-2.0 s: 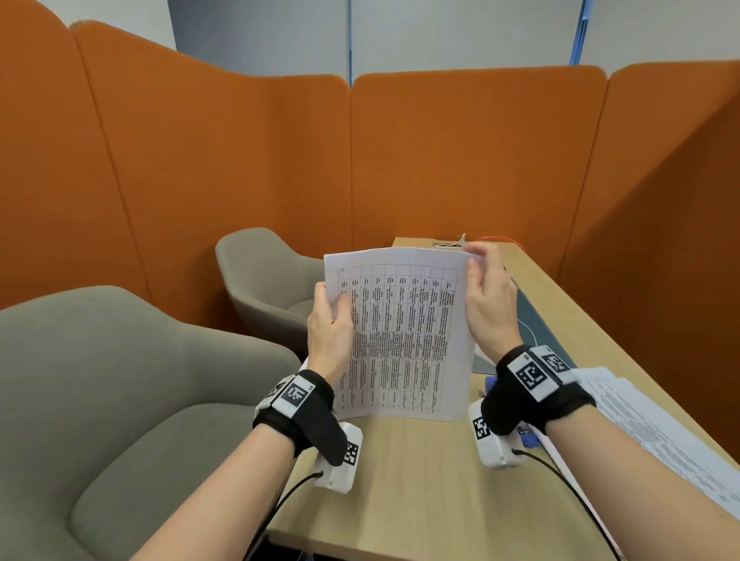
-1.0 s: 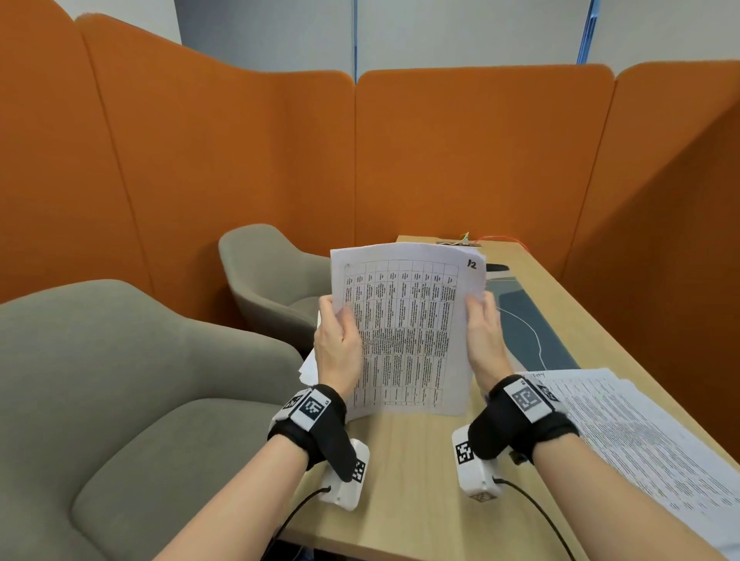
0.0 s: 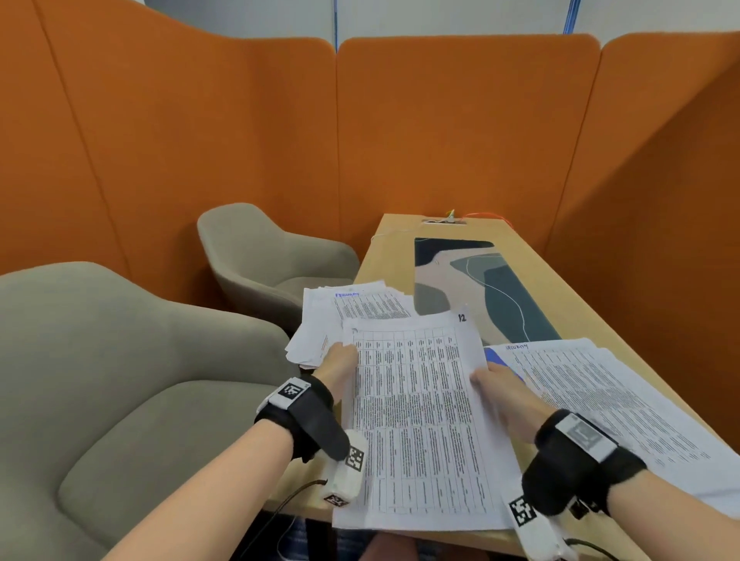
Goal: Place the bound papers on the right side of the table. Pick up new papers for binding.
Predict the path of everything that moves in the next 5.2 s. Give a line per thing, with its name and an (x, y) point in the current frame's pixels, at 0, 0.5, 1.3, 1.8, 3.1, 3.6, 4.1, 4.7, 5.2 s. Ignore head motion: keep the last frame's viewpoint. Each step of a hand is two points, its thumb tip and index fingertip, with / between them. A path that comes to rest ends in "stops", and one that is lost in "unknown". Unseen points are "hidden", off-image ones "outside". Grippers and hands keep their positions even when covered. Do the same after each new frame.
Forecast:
printed paper stack marked 12: (421, 416) (402, 420) (400, 410) (401, 412) (419, 399) (511, 376) (588, 405) (565, 402) (565, 402)
blue stapler: (497, 360) (494, 382) (447, 271) (421, 281) (478, 263) (566, 385) (649, 397) (575, 372) (568, 358)
printed paper stack marked FEBUARY: (358, 312) (358, 312) (358, 312) (358, 312) (358, 312) (358, 312) (377, 318) (372, 315) (395, 299)
left hand: (355, 349)/(367, 354) (346, 350)/(341, 346) (361, 335)/(359, 332) (382, 320)/(382, 322) (392, 316)/(393, 317) (415, 315)/(417, 311) (384, 364)/(370, 349) (362, 354)/(362, 352) (380, 300)/(374, 304)
right hand: (477, 379)/(458, 372) (486, 342)/(500, 330) (437, 259)/(453, 264) (411, 259)/(425, 271) (484, 228)/(471, 249) (544, 345)/(536, 374) (616, 361)/(643, 405) (550, 337)/(547, 363) (550, 317)/(544, 343)

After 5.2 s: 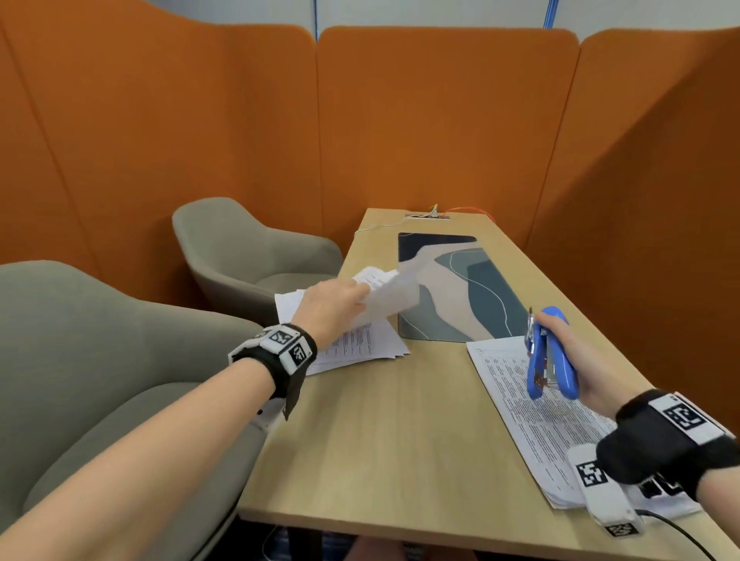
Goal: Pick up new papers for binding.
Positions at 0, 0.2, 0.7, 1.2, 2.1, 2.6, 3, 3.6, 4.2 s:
blue stapler: (549, 354) (571, 342) (558, 333) (453, 395) (455, 400) (453, 400) (451, 412) (404, 401) (402, 399)
printed paper stack marked FEBUARY: (376, 298) (405, 353) (432, 435) (422, 468) (422, 460) (414, 459) (414, 468) (421, 476) (419, 474)
left hand: (362, 298)/(356, 303) (398, 361)/(374, 357) (404, 406)/(395, 400) (376, 402)/(372, 390) (373, 376)/(377, 355) (354, 374)/(348, 360) (383, 419)/(377, 388) (380, 425)/(364, 373) (379, 429)/(366, 375)
right hand: (531, 313)/(526, 340) (558, 301)/(549, 321) (537, 297)/(536, 322) (429, 377)/(436, 394) (431, 379)/(435, 399) (434, 394)/(440, 404) (435, 406)/(438, 416) (399, 396)/(405, 382) (405, 401)/(409, 378)

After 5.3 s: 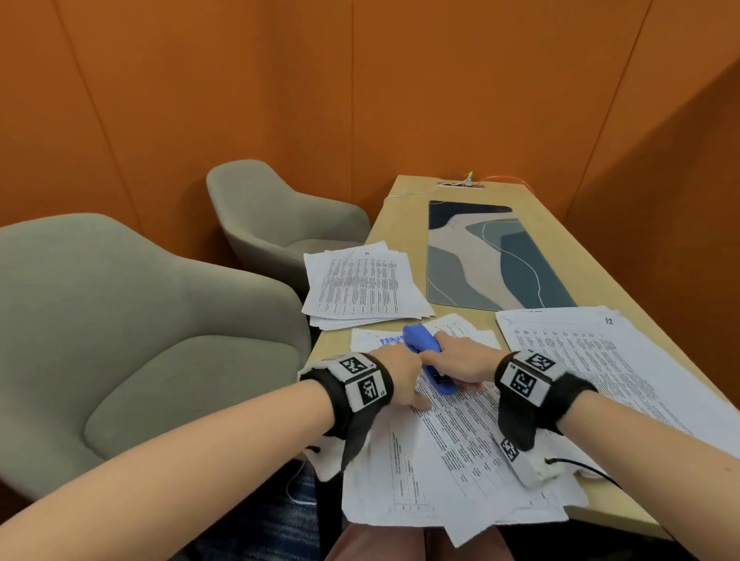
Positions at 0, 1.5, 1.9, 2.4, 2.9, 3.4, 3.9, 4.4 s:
blue stapler: (428, 356) (423, 359) (422, 353) (417, 342) (480, 348) (481, 343) (484, 315) (522, 369)
printed paper stack marked FEBUARY: (451, 434) (427, 442) (423, 432) (419, 429) (431, 424) (430, 416) stops
left hand: (430, 401)/(407, 388) (443, 420)/(392, 344) (438, 411)/(391, 340) (436, 412)/(389, 340) (444, 399)/(400, 352) (439, 316)/(430, 334) (464, 310)/(458, 303) (420, 266)/(426, 273)
right hand: (419, 356)/(433, 361) (415, 355)/(430, 346) (424, 359)/(422, 355) (409, 339)/(412, 341) (477, 332)/(480, 352) (478, 330)/(479, 341) (480, 313)/(489, 309) (515, 349)/(531, 354)

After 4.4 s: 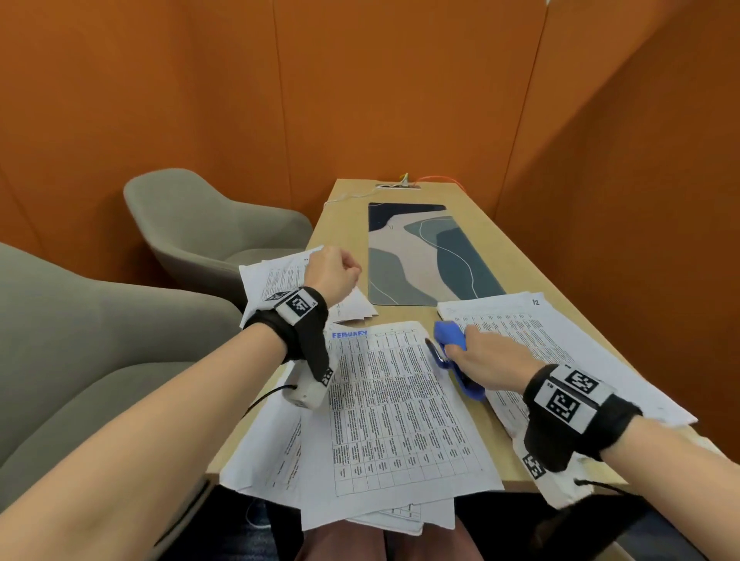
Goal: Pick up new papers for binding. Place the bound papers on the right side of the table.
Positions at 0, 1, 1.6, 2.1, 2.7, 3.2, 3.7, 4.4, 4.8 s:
blue stapler: (458, 359) (458, 376) (458, 376) (458, 376) (458, 376) (460, 362) (454, 340) (462, 324) (462, 324)
printed paper stack marked FEBUARY: (382, 416) (382, 416) (382, 416) (382, 416) (382, 416) (383, 420) (391, 411) (391, 259) (378, 244)
left hand: (355, 270)/(361, 276) outside (706, 514)/(710, 519) outside (436, 292)/(438, 296) (360, 360)/(355, 323) (357, 358)/(356, 323) (325, 185)/(274, 128) (312, 231)/(313, 224)
right hand: (449, 341)/(465, 344) outside unknown

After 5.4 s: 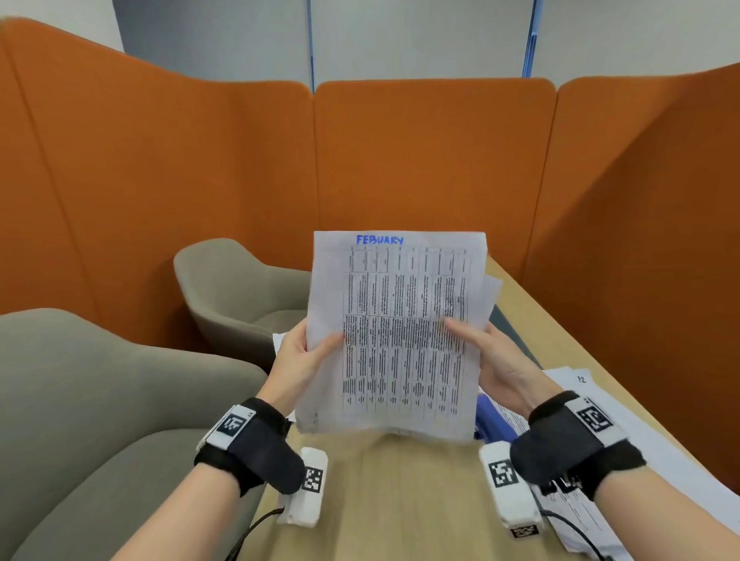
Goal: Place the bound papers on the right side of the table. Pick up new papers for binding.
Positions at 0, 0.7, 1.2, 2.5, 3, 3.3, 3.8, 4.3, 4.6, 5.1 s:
blue stapler: (491, 421) (491, 421) (492, 441) (411, 445) (409, 448) (409, 448) (412, 448) (415, 454) (411, 449) (412, 436)
printed paper stack marked FEBUARY: (395, 333) (402, 446) (401, 491) (397, 542) (395, 548) (397, 545) (398, 539) (405, 549) (399, 550) (397, 548)
left hand: (343, 334)/(342, 320) (332, 350)/(307, 303) (390, 395)/(387, 374) (389, 472)/(379, 416) (391, 476)/(381, 416) (392, 472)/(379, 417) (393, 471)/(374, 421) (407, 481)/(371, 409) stops
right hand: (445, 325)/(436, 313) (441, 389)/(430, 386) (463, 393)/(476, 387) (420, 449)/(421, 443) (421, 447)/(428, 424) (407, 446)/(428, 424) (410, 445)/(418, 431) (408, 438)/(422, 437) (405, 434)/(420, 430) (409, 421)/(416, 424)

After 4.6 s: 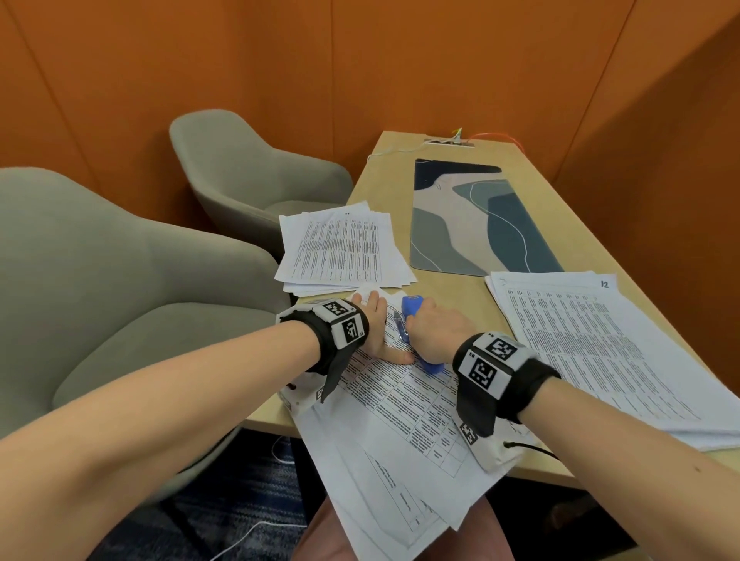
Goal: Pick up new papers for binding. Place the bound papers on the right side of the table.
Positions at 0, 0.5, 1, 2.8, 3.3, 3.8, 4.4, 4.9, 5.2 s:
blue stapler: (417, 332) (420, 320) (447, 300) (484, 325) (484, 325) (484, 325) (475, 311) (454, 292) hidden
printed paper stack marked FEBUARY: (395, 414) (395, 412) (401, 389) (401, 389) (401, 389) (401, 389) (398, 386) (400, 381) (409, 287)
left hand: (410, 360)/(379, 297) (408, 358)/(378, 297) (430, 302)/(422, 277) unknown
right hand: (413, 318)/(428, 317) (418, 306)/(424, 310) (444, 287)/(454, 292) unknown

